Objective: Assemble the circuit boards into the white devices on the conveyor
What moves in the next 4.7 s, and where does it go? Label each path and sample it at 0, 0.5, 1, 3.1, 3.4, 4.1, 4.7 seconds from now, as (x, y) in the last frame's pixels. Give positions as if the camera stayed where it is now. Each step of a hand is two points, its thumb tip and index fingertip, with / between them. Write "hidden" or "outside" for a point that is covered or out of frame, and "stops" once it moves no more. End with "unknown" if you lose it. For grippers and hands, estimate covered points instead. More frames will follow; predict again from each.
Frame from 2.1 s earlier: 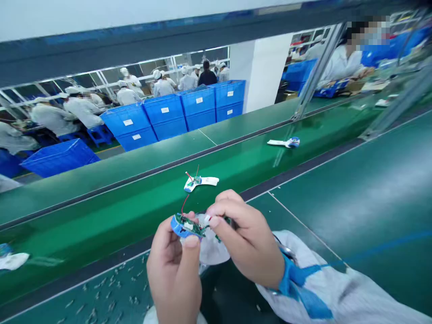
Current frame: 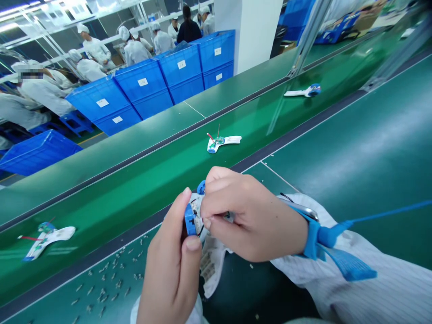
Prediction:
white device shell with circuit board and blue ends: (223, 142) (223, 142) (223, 142) (236, 126) (196, 167) (172, 192) (189, 245)
left hand: (194, 229)/(189, 192) (212, 233)/(192, 199) (202, 219)/(176, 199) unknown
right hand: (212, 212)/(229, 235) (212, 220)/(240, 240) (204, 211)/(203, 230) (253, 127)/(256, 125) (216, 166)/(219, 163) (188, 192)/(199, 197) (190, 192)/(198, 191)

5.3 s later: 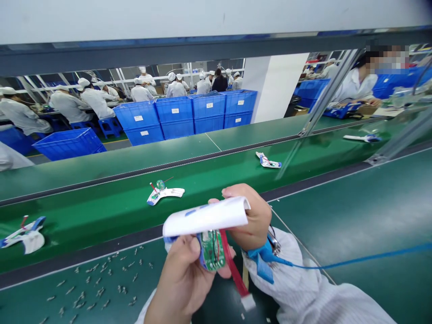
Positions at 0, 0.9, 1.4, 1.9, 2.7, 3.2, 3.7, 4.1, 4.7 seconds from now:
white device shell with circuit board and blue ends: (206, 227) (212, 243) (212, 239) (204, 239) (216, 238) (226, 243) (229, 244) (226, 237) (207, 225)
left hand: (206, 237)/(217, 229) (201, 231)/(197, 213) (194, 215)/(193, 208) (188, 211)/(192, 207) (207, 227)/(206, 207) (205, 237)/(210, 216) (214, 241)/(215, 216) (221, 236)/(204, 216) (195, 239)/(183, 214)
right hand: (220, 197)/(221, 200) (204, 224)/(202, 228) (212, 204)/(210, 210) (205, 244)/(192, 248) (213, 226)/(227, 246) (222, 230)/(242, 250) (224, 233)/(249, 245) (220, 230)/(227, 251) (207, 236)/(193, 240)

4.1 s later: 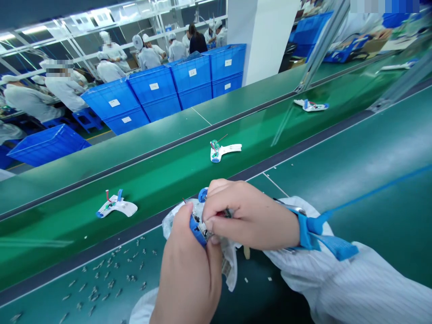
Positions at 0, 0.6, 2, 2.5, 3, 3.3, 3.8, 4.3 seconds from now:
white device shell with circuit board and blue ends: (213, 232) (186, 226) (245, 125) stops
white device shell with circuit board and blue ends: (225, 150) (225, 150) (225, 150) (264, 123) (265, 142) (238, 249) (228, 253) (199, 235)
left hand: (213, 223)/(194, 203) (187, 229)/(169, 207) unknown
right hand: (211, 217)/(220, 240) (198, 227)/(181, 235) (247, 129)/(250, 126) (262, 134)/(265, 130) (255, 158)/(254, 154) (228, 218)/(225, 218) unknown

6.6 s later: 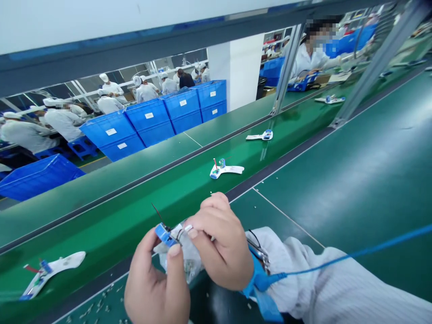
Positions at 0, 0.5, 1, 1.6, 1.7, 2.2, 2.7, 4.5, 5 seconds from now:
white device shell with circuit board and blue ends: (179, 241) (193, 247) (196, 248) (199, 247) (198, 247) (197, 245) (197, 252) (252, 144) (252, 144)
white device shell with circuit board and blue ends: (226, 170) (226, 170) (226, 170) (226, 170) (226, 170) (226, 170) (226, 170) (226, 170) (303, 114)
left hand: (170, 236)/(158, 228) (178, 241)/(177, 222) (185, 240)/(186, 223) (189, 249)/(187, 223) (189, 249)/(187, 223) (191, 247)/(182, 219) (202, 261)/(187, 234) unknown
right hand: (191, 226)/(185, 238) (193, 232)/(203, 252) (201, 234)/(214, 253) (205, 233)/(213, 250) (205, 233)/(215, 251) (203, 232)/(214, 250) (204, 247)/(225, 264) (261, 145)/(264, 141) (267, 142)/(270, 140)

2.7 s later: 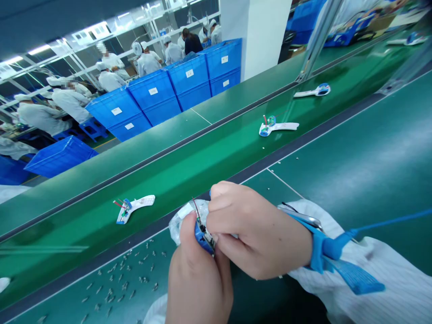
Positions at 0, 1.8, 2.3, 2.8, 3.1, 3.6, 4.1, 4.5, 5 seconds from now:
white device shell with circuit board and blue ends: (208, 234) (275, 114) stops
white device shell with circuit board and blue ends: (277, 127) (277, 127) (384, 47) (222, 201) (203, 219) (198, 224) (200, 230) (194, 229) (195, 230)
right hand: (215, 229)/(238, 246) (280, 118)/(285, 113) (289, 114)/(293, 111) (262, 201)/(267, 181) (236, 231)/(239, 204) (181, 228)/(185, 230) (182, 224)/(192, 227) (186, 230)/(173, 229) (184, 244)/(181, 256)

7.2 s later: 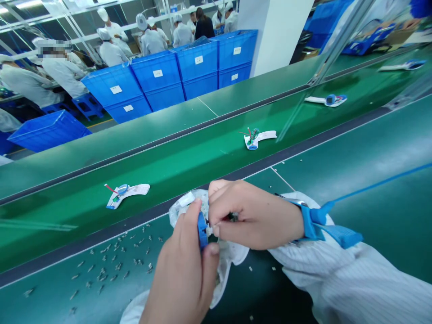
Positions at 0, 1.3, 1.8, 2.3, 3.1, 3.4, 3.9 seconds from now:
white device shell with circuit board and blue ends: (326, 100) (326, 100) (293, 120) (239, 163) (191, 222) (194, 261) (193, 253)
white device shell with circuit board and blue ends: (216, 243) (220, 147) (259, 125) stops
left hand: (210, 233)/(202, 202) (201, 215)/(184, 194) unknown
right hand: (216, 223)/(240, 240) (219, 139)/(216, 139) (271, 132)/(276, 129) (250, 177)/(256, 186) (236, 212)/(246, 228) (215, 213)/(211, 212) (187, 217)/(200, 222)

